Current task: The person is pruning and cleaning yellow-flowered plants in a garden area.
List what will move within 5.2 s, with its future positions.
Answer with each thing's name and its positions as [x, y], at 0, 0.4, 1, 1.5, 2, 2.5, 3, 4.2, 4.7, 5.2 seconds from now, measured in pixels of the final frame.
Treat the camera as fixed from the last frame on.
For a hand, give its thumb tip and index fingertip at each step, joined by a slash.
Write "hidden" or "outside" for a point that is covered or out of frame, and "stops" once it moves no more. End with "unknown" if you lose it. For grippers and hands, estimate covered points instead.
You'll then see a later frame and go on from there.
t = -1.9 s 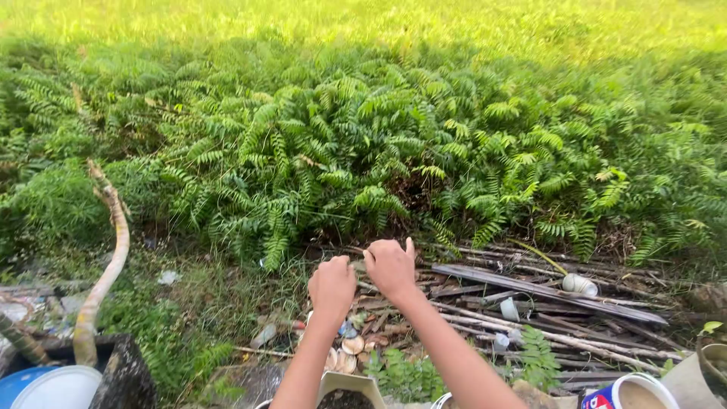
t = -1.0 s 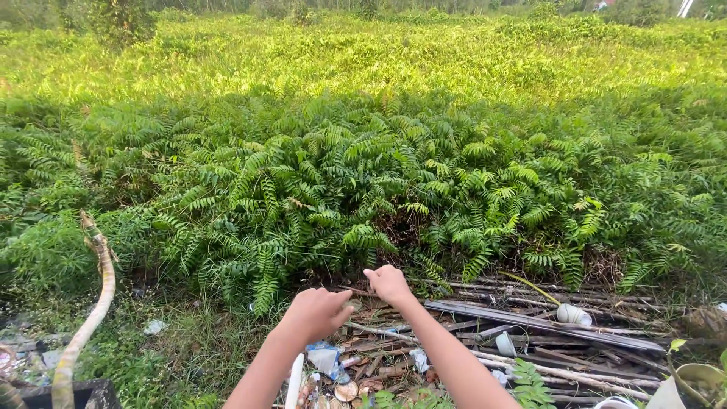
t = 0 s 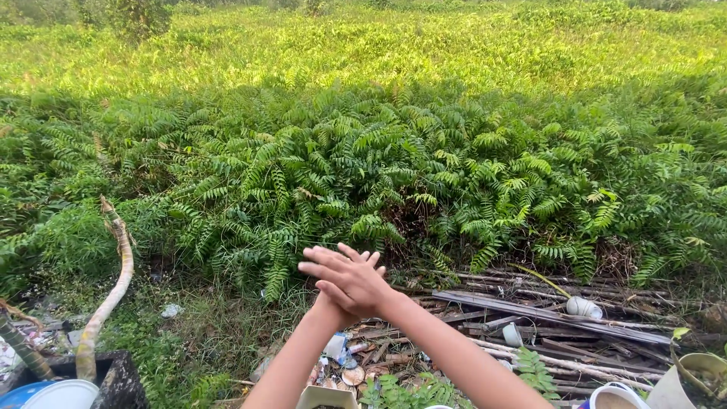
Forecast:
left hand: [365, 296]/[377, 267] [365, 281]/[364, 239] [316, 357]/[311, 344] outside outside outside outside outside [297, 370]/[287, 366] outside
right hand: [326, 279]/[315, 255] [426, 257]/[430, 265] [438, 271]/[407, 280] [394, 395]/[394, 396] outside outside [371, 372]/[374, 378] outside outside outside

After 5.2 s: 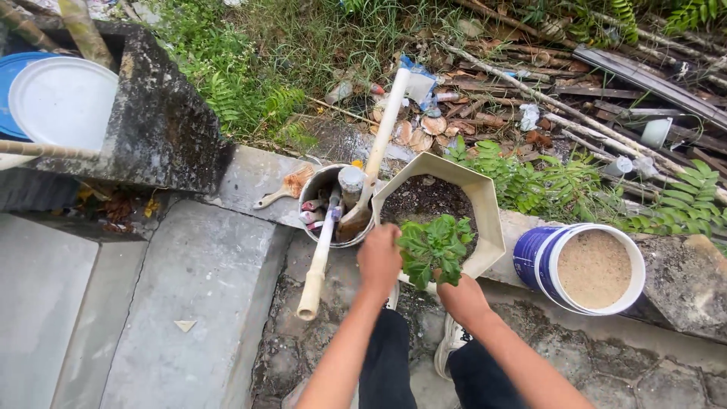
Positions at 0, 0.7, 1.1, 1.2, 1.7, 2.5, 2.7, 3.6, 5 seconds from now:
left hand: [395, 243]/[396, 234] [419, 279]/[413, 266] [426, 287]/[418, 271] [430, 287]/[423, 272] [490, 229]/[463, 223] unknown
right hand: [444, 286]/[438, 277] [438, 271]/[431, 258] [447, 277]/[436, 263] [454, 286]/[443, 273] outside outside/[388, 302] unknown

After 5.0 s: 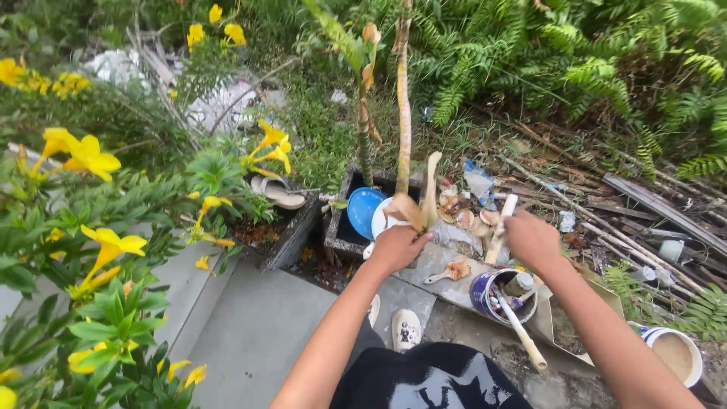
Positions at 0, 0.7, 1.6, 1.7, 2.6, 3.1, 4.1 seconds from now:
left hand: [433, 239]/[419, 243] [448, 238]/[443, 232] [393, 119]/[410, 132] [379, 151]/[390, 151] [452, 253]/[446, 252] [440, 232]/[442, 235] [504, 189]/[538, 142]
right hand: [510, 232]/[504, 227] [585, 151]/[617, 107] [505, 220]/[496, 217] [498, 234]/[487, 228] [458, 259]/[465, 255] [458, 257]/[465, 252] [523, 204]/[532, 174]

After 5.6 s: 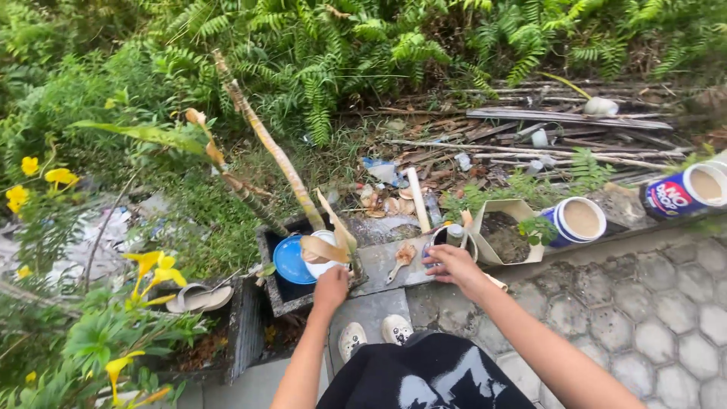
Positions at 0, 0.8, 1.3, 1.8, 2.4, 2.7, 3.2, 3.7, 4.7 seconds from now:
long dry brown leaf: [242, 186] [242, 186] [242, 186] [242, 186] [242, 186] [227, 198] [235, 202] [281, 140] hidden
left hand: [346, 267]/[344, 269] [355, 202]/[354, 195] [192, 205]/[153, 193] [227, 279]/[239, 288] [200, 223]/[200, 222] [201, 193]/[186, 188] [207, 179]/[203, 182] [214, 196]/[216, 184] [209, 254]/[212, 257]
right hand: [432, 252]/[425, 252] [363, 200]/[352, 190] [323, 192]/[323, 155] [294, 204]/[296, 199] [216, 191]/[227, 185] [217, 206]/[234, 190] [239, 209]/[249, 208] [334, 88]/[338, 102] [217, 177]/[231, 187]

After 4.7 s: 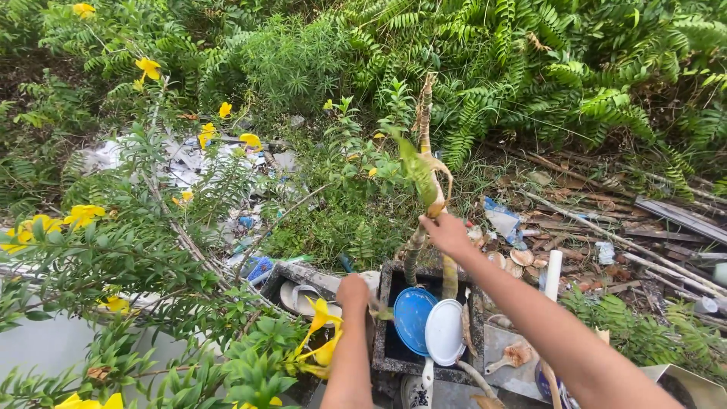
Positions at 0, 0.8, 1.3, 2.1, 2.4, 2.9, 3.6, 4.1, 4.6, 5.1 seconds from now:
thin dry brown strip: hidden hidden hidden [429, 276] [474, 262] hidden hidden hidden hidden hidden
left hand: [359, 280]/[358, 281] [398, 258]/[395, 248] [415, 258]/[416, 242] [418, 243]/[418, 251] [451, 236]/[458, 238] [440, 279]/[452, 280] [415, 319]/[414, 312] [409, 320]/[403, 314] [408, 319]/[403, 315] [410, 303]/[406, 305]
right hand: [420, 219]/[424, 232] [509, 215]/[511, 196] [507, 264]/[504, 238] [495, 284]/[488, 269] [490, 300]/[487, 273] [587, 250]/[619, 208] [458, 371]/[447, 349] [464, 354]/[462, 349] [466, 251]/[470, 231] [422, 256]/[420, 254]

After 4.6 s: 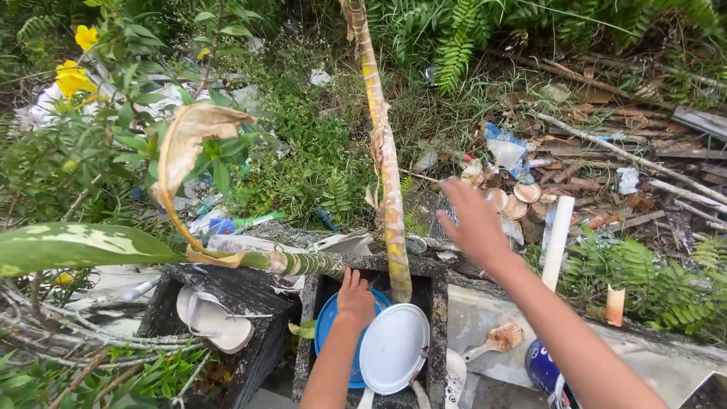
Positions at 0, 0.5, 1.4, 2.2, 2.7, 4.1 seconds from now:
papery dry stem sheath: [377, 145] [393, 142] hidden hidden hidden hidden
left hand: [370, 304]/[364, 297] [360, 293]/[358, 293] outside/[325, 366] outside unknown
right hand: [440, 214]/[445, 182] [385, 218]/[383, 215] [682, 355]/[678, 330] unknown

